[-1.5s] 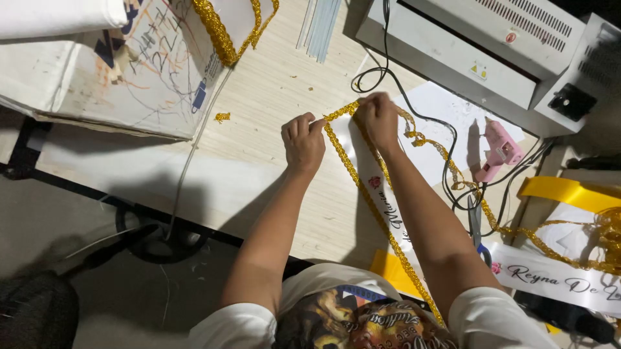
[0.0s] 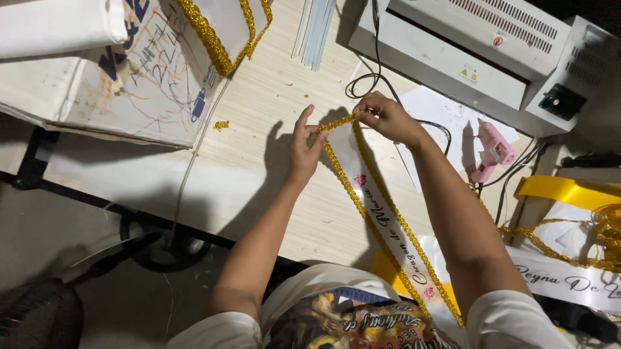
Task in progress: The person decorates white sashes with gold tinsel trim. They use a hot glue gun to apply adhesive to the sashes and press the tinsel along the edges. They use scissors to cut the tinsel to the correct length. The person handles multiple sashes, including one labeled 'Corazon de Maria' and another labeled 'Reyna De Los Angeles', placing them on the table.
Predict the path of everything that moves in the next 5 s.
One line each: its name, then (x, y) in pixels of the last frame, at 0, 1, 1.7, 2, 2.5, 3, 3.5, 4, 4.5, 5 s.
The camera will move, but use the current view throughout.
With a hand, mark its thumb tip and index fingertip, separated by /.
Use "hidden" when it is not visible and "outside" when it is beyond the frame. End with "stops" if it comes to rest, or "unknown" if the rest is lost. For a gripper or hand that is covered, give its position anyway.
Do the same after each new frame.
white 'Corazon de Maria' sash with gold trim: (380, 213) (379, 213) (380, 214) (374, 215) (385, 216) (391, 215) (399, 216) (412, 225) (422, 229) (415, 227)
blue-handled scissors: (480, 239) (480, 239) (480, 239) (480, 239) (480, 239) (480, 239) (480, 239) (476, 262) (464, 253) (487, 278)
long gold tinsel strand: (475, 192) (406, 146) (406, 146) (406, 146) (479, 199) (410, 147) (457, 162) (478, 181) (474, 177) (462, 169)
left hand: (327, 133)/(310, 106) (333, 127)/(316, 89) (334, 131)/(318, 93) (321, 124)/(308, 94) (360, 120)/(357, 108) (346, 124)/(352, 116) (351, 133)/(365, 132) (387, 134)/(404, 130) (402, 140)/(422, 129) (380, 142)/(404, 130)
right hand: (356, 116)/(355, 116) (364, 110)/(358, 116) (357, 126)/(355, 126) (360, 118)/(358, 119) (355, 123)/(353, 118) (366, 115)/(362, 112) (478, 139)/(470, 148) (484, 258)/(483, 257) (453, 276)/(463, 271) (476, 294)/(470, 263)

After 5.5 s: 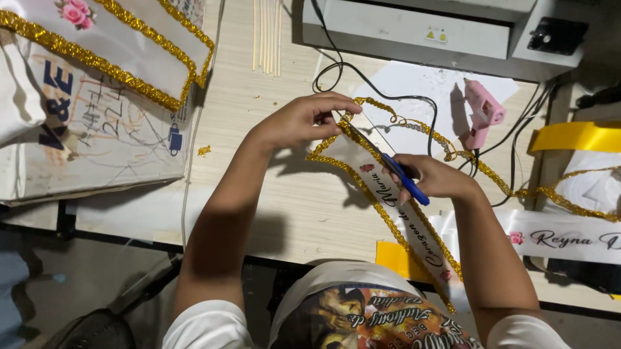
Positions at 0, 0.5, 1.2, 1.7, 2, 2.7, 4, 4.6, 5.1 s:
blue-handled scissors: (388, 162) (383, 155) (377, 150) (375, 150) (372, 148) (406, 144) (474, 209) stops
left hand: (341, 133)/(360, 110) (339, 126)/(353, 100) (340, 127)/(353, 105) (340, 133)/(353, 113) (339, 134)/(352, 114) (329, 124)/(340, 99) (345, 118)/(350, 94) (275, 98)/(289, 110) (338, 111)/(335, 114)
right hand: (397, 205)/(386, 177) (392, 196)/(377, 169) (386, 188)/(374, 164) (389, 193)/(375, 166) (386, 193)/(373, 165) (402, 192)/(393, 158) (350, 118)/(351, 108) (372, 103)/(370, 94) (373, 96)/(363, 92)

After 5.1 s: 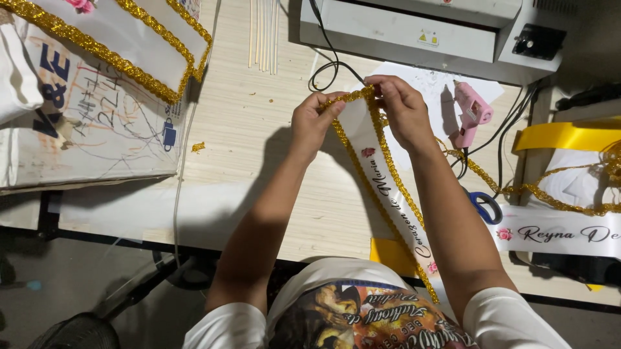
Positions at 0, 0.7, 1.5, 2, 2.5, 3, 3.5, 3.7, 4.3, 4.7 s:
white 'Corazon de Maria' sash with gold trim: (386, 190) (383, 190) (366, 192) (349, 156) (367, 188) (381, 192) (387, 183) (394, 179) (385, 183) (385, 181)
left hand: (342, 103)/(339, 106) (335, 103)/(336, 103) (279, 114)/(279, 110) (285, 115)/(283, 111) (290, 115)/(290, 112) (314, 108)/(314, 105) (338, 93)/(349, 76) (321, 94)/(341, 68) (313, 91)/(342, 68) (290, 73)/(302, 70)
right hand: (378, 88)/(367, 84) (377, 88)/(373, 93) (333, 110)/(331, 112) (289, 121)/(290, 116) (397, 109)/(403, 121) (381, 112)/(382, 90) (356, 73)/(340, 61) (346, 81)/(332, 66) (346, 91)/(326, 79) (370, 84)/(363, 76)

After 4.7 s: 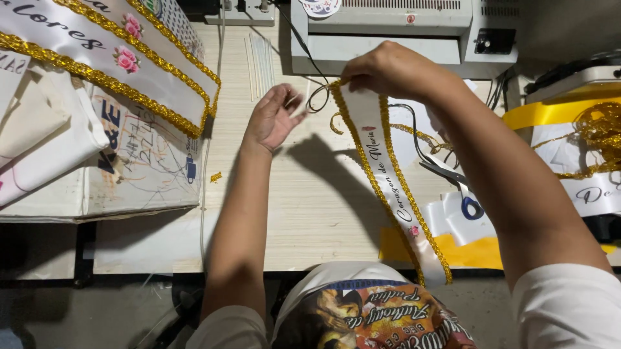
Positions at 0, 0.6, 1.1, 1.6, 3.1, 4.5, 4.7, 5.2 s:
white 'Corazon de Maria' sash with gold trim: (380, 170) (373, 143) (427, 102) (420, 184) (409, 195) (400, 182) stops
pink hot glue gun: (452, 99) (452, 99) (452, 99) (452, 99) (452, 99) (455, 93) (467, 75) (295, 119)
long gold tinsel strand: (415, 133) (415, 133) (415, 133) (415, 133) (415, 133) (389, 132) (386, 142) (353, 151)
left hand: (280, 90)/(290, 87) (382, 165)/(374, 163) (321, 150)/(328, 141) (295, 146)/(299, 143) (326, 149)/(320, 140) (304, 171)/(304, 166) (303, 172)/(302, 167) (302, 173)/(299, 166)
right hand: (350, 86)/(343, 81) (378, 11)/(382, 14) (542, 19)/(541, 24) (577, 173)/(580, 176) (613, 203)/(610, 205) (461, 111)/(471, 101) (472, 93)/(480, 81) (320, 128)/(319, 121)

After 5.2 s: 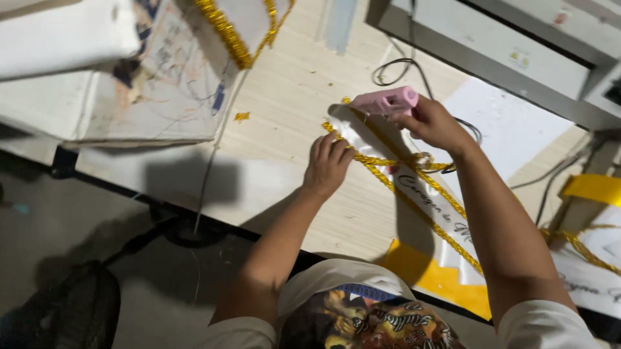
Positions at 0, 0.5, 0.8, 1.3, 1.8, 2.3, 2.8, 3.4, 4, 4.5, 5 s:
pink hot glue gun: (386, 102) (354, 105) (352, 106) (348, 105) (355, 98) (358, 95) (366, 88) (371, 81) (386, 88) (543, 137) (535, 142)
long gold tinsel strand: (419, 161) (411, 157) (411, 156) (410, 156) (412, 156) (413, 157) (414, 156) (416, 156) (417, 156) (445, 162) (446, 163)
right hand: (396, 120)/(395, 109) (365, 116)/(367, 109) (361, 116)/(365, 110) (357, 115)/(362, 109) (364, 110)/(371, 103) (366, 107)/(373, 100) (374, 100)/(382, 93) (380, 93)/(389, 87) (397, 103)/(406, 94) (526, 148)/(534, 142) (541, 193)/(549, 196)

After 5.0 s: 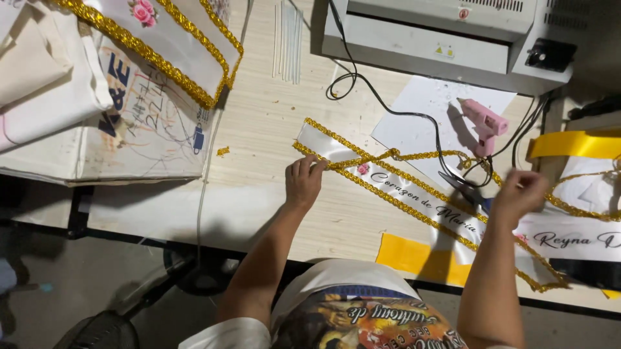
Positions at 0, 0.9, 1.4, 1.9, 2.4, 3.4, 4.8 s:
long gold tinsel strand: (412, 156) (419, 149) (381, 125) (362, 113) (363, 116) (358, 120) (443, 152)
left hand: (319, 165)/(324, 160) (337, 138)/(343, 129) (334, 93)/(332, 88) (289, 119)/(291, 118) (297, 131)/(298, 127) (292, 128)/(293, 124) (305, 144)/(305, 135)
right hand: (509, 165)/(517, 166) (359, 115)/(354, 116) (344, 95)/(343, 92) (313, 98)/(311, 97) (314, 105)/(314, 105) (309, 104)/(314, 107) (304, 107)/(307, 102)

